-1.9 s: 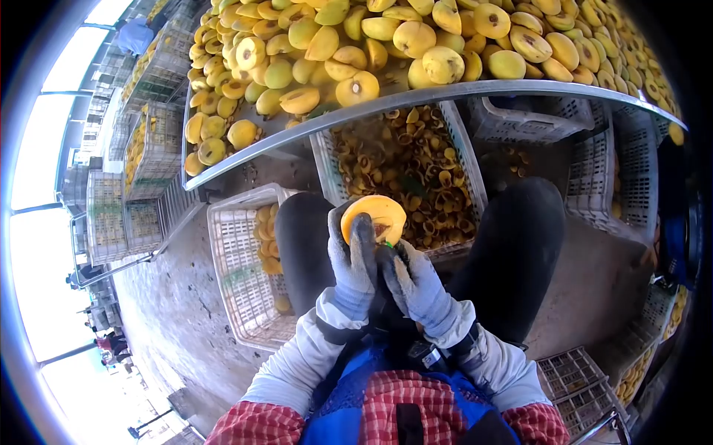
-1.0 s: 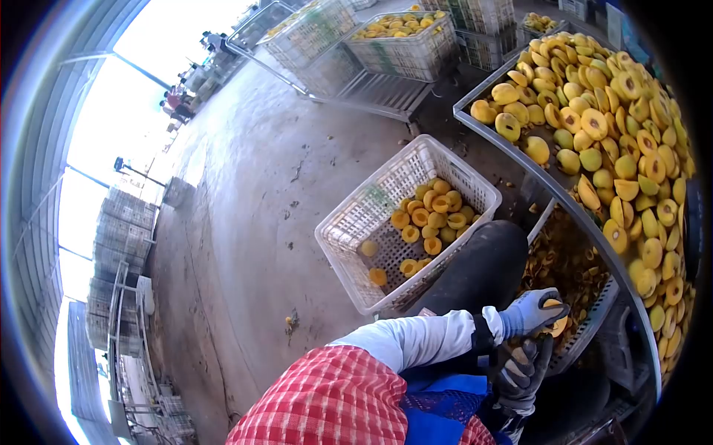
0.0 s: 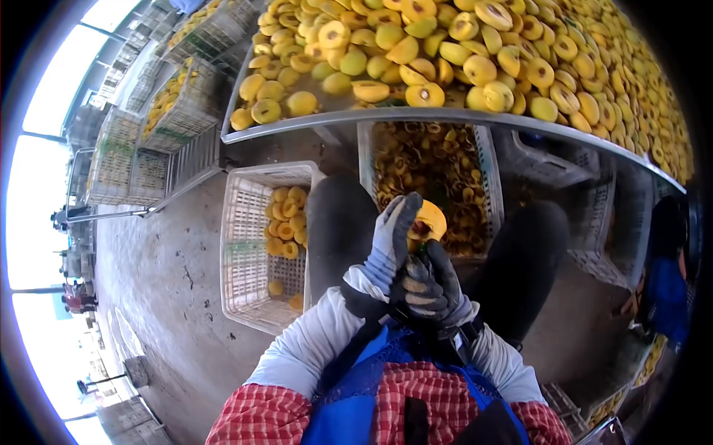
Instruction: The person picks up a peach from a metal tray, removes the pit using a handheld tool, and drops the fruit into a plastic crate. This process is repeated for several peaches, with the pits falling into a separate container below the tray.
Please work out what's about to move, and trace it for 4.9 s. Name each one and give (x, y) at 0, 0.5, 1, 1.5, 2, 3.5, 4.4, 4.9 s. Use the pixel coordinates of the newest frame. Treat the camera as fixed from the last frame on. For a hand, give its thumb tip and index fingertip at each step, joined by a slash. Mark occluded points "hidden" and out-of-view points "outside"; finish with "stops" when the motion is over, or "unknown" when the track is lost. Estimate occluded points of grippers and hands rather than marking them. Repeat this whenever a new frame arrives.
pitting tool with metal loop and green collar: (421, 247) (447, 231) (437, 213) (445, 187) (437, 210) (452, 193) (493, 173) (462, 211)
yellow peach half: (426, 222) (368, 209) hidden hidden hidden hidden hidden hidden
yellow peach half: (371, 91) (371, 91) (374, 90) (427, 171) (434, 195) hidden hidden hidden
yellow peach half: (424, 96) (424, 96) (424, 96) (424, 96) (424, 96) (434, 96) (457, 172) (451, 197)
left hand: (410, 200)/(423, 205) (352, 195)/(346, 184) (380, 85)/(354, 78) (430, 151)/(429, 146) (429, 183)/(430, 168) (446, 98)/(415, 78) (448, 147)/(455, 152) (452, 194)/(449, 181)
right hand: (435, 243)/(418, 270) (455, 231)/(443, 250) (449, 215)/(432, 235) (443, 195)/(444, 193) (442, 219)/(428, 239) (460, 197)/(442, 218) (480, 175)/(470, 173) (456, 213)/(465, 204)

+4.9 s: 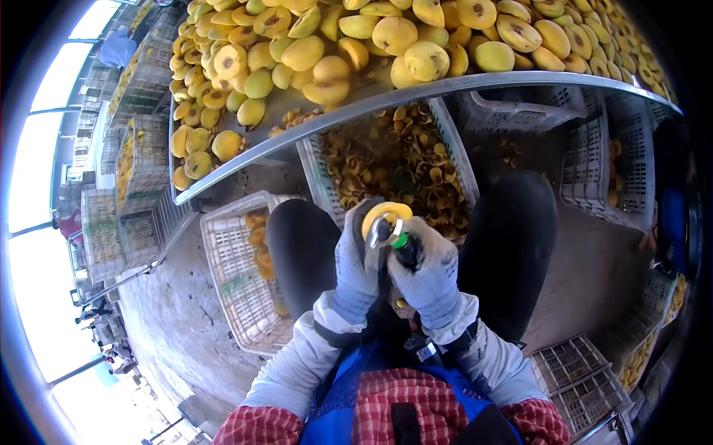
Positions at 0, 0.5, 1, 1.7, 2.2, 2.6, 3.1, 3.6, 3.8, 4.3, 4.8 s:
pitting tool with metal loop and green collar: (398, 239) (391, 251) (390, 275) (388, 229) (394, 216) (373, 217) (389, 251) (373, 282) (379, 272) (365, 239) (375, 198)
yellow peach half: (385, 220) (366, 233) (391, 238) hidden hidden hidden hidden hidden hidden hidden hidden
yellow peach half: (252, 112) (252, 112) (252, 112) (250, 107) (261, 120) (351, 205) (374, 227) (376, 248) (317, 248) hidden hidden
yellow peach half: hidden hidden hidden hidden hidden hidden hidden hidden hidden (238, 91) (339, 184)
left hand: (377, 226)/(375, 205) (350, 236)/(355, 219) (362, 228)/(387, 222) (261, 114)/(238, 97) (269, 129)/(259, 103) (304, 175)/(347, 173) (360, 218)/(373, 207) (340, 233)/(371, 236) (286, 242)/(297, 237) (275, 104)/(250, 73) (331, 171)/(335, 165)
right hand: (391, 243)/(401, 230) (390, 268)/(394, 255) (406, 262)/(387, 304) (396, 231)/(378, 262) (399, 222)/(387, 244) (368, 235)/(375, 218) (380, 271)/(377, 251) (388, 268)/(379, 315) (392, 258)/(381, 301) (373, 238)/(360, 274) (374, 215)/(365, 222)

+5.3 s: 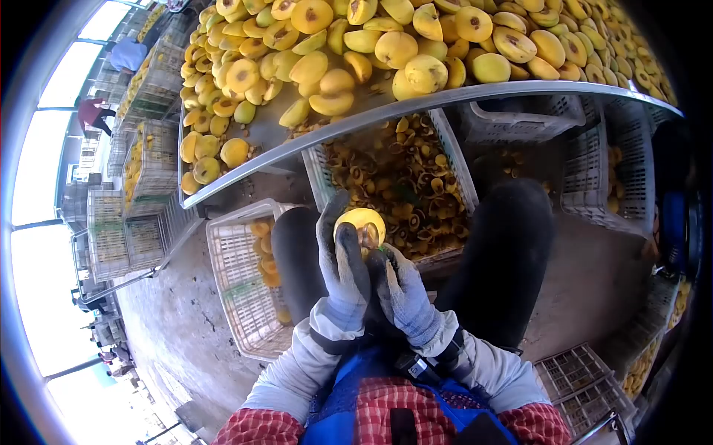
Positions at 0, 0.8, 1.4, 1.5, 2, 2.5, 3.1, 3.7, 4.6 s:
pitting tool with metal loop and green collar: (375, 250) (382, 260) (378, 278) (370, 277) (370, 241) (395, 219) (388, 256) (389, 288) (406, 221)
yellow peach half: (361, 230) (374, 247) (378, 250) (370, 251) hidden hidden hidden hidden hidden
yellow peach half: (294, 113) (294, 113) (294, 113) (294, 113) (294, 113) (294, 121) (362, 242) (386, 261) hidden
left hand: (348, 227)/(339, 200) (363, 255)/(354, 221) (356, 230)/(382, 230) (346, 231)/(373, 235) (264, 141)/(248, 133) (306, 133)/(287, 111) (354, 225)/(365, 215) (353, 232)/(387, 237) (356, 105)/(323, 94)
right hand: (373, 277)/(374, 252) (386, 279)/(373, 268) (389, 266)/(377, 302) (390, 264)/(375, 298) (385, 243)/(377, 274) (393, 223)/(383, 245) (383, 268)/(384, 258) (405, 268)/(388, 312) (400, 227)/(392, 241)

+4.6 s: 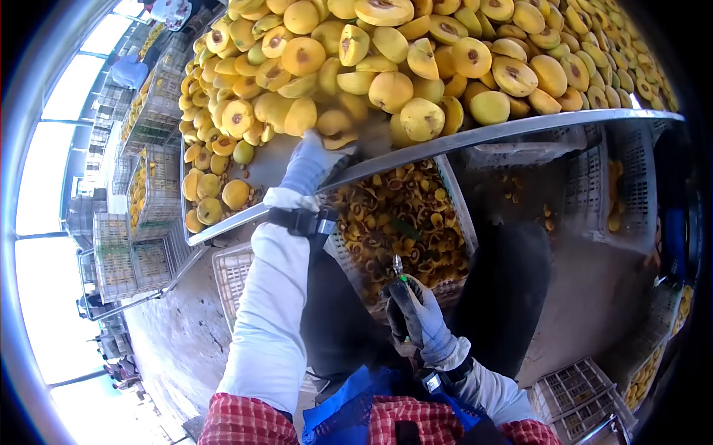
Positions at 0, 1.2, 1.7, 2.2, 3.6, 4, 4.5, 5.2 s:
pitting tool with metal loop and green collar: (401, 276) (381, 328) (365, 335) (370, 325) (396, 288) (405, 293) (379, 329) (385, 320)
yellow peach half: (338, 140) (360, 310) (358, 310) (247, 304) hidden hidden hidden hidden
yellow peach half: hidden (281, 164) (281, 164) (281, 164) (352, 285) (370, 316) (356, 337) (360, 324)
left hand: (352, 152)/(319, 138) (351, 306)/(355, 286) (356, 304)/(364, 290) (250, 301)/(248, 292) (355, 281)/(352, 264) (352, 302)/(361, 273) (346, 317)/(359, 296) (362, 305)/(371, 294)
right hand: (395, 283)/(388, 295) (375, 343)/(379, 329) (379, 323)/(365, 360) (383, 314)/(371, 347) (382, 305)/(388, 289) (390, 312)/(385, 304) (374, 343)/(378, 327) (378, 333)/(379, 317)

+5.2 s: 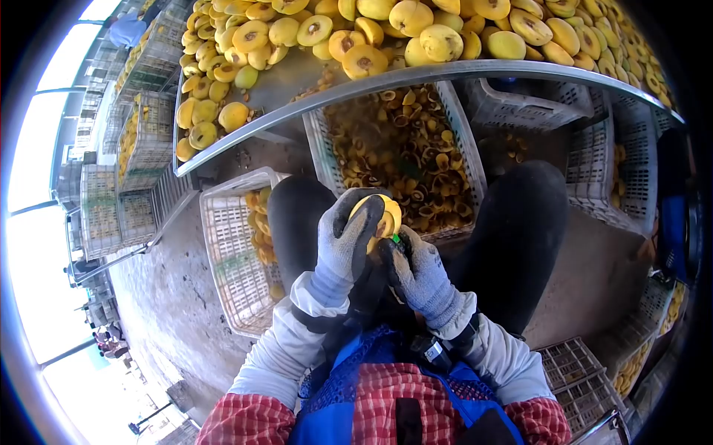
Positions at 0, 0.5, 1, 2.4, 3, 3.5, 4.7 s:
pitting tool with metal loop and green collar: (396, 238) (382, 232) (373, 271) (423, 170) (379, 212) (391, 223) (375, 254)
yellow peach half: (377, 219) (372, 214) (354, 232) hidden hidden hidden hidden
yellow peach half: (364, 62) (364, 62) (364, 62) (359, 61) (352, 190) (372, 204) (376, 224)
left hand: (376, 205)/(384, 199) (365, 201)/(380, 183) (319, 208)/(363, 205) (381, 76)/(346, 47) (351, 178)/(340, 164) (367, 192)/(372, 177) (355, 212)/(376, 203)
right hand: (388, 252)/(388, 236) (387, 239)/(374, 245) (391, 251)/(379, 292) (428, 173)/(397, 192) (373, 235)/(375, 211) (382, 233)/(376, 234) (388, 237)/(371, 282)

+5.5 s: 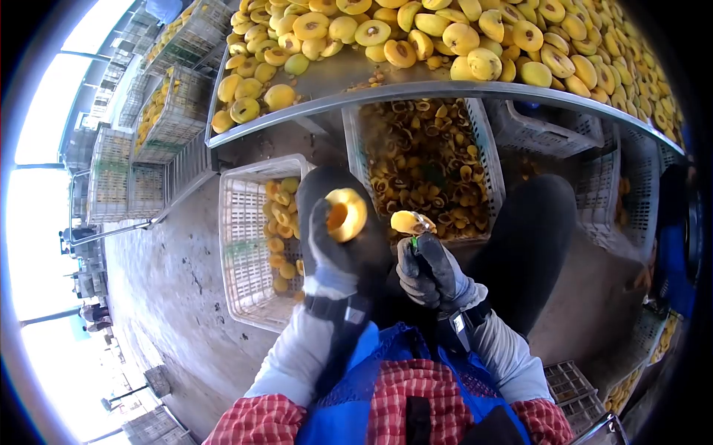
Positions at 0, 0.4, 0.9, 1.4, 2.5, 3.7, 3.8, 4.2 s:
pitting tool with metal loop and green collar: (416, 240) (429, 224) (438, 184) (424, 185) (449, 168) (411, 228) stops
yellow peach half: hidden hidden hidden (403, 36) (381, 151) (377, 214) (390, 215) (407, 205)
peach pit with yellow flesh: (412, 222) (424, 203) (434, 171) (424, 170) (446, 155) hidden hidden hidden
left hand: (324, 212)/(335, 200) (318, 154)/(302, 132) (400, 9)/outside (411, 44)/(391, 28) (382, 140)/(384, 127) (365, 198)/(373, 186) (382, 203)/(388, 188) (402, 188)/(409, 179)
right hand: (423, 235)/(413, 273) (443, 211)/(423, 246) (440, 185)/(423, 206) (425, 187)/(406, 196) (446, 169)/(429, 180) (420, 239)/(420, 233) (408, 245)/(414, 239) (414, 241)/(398, 246)

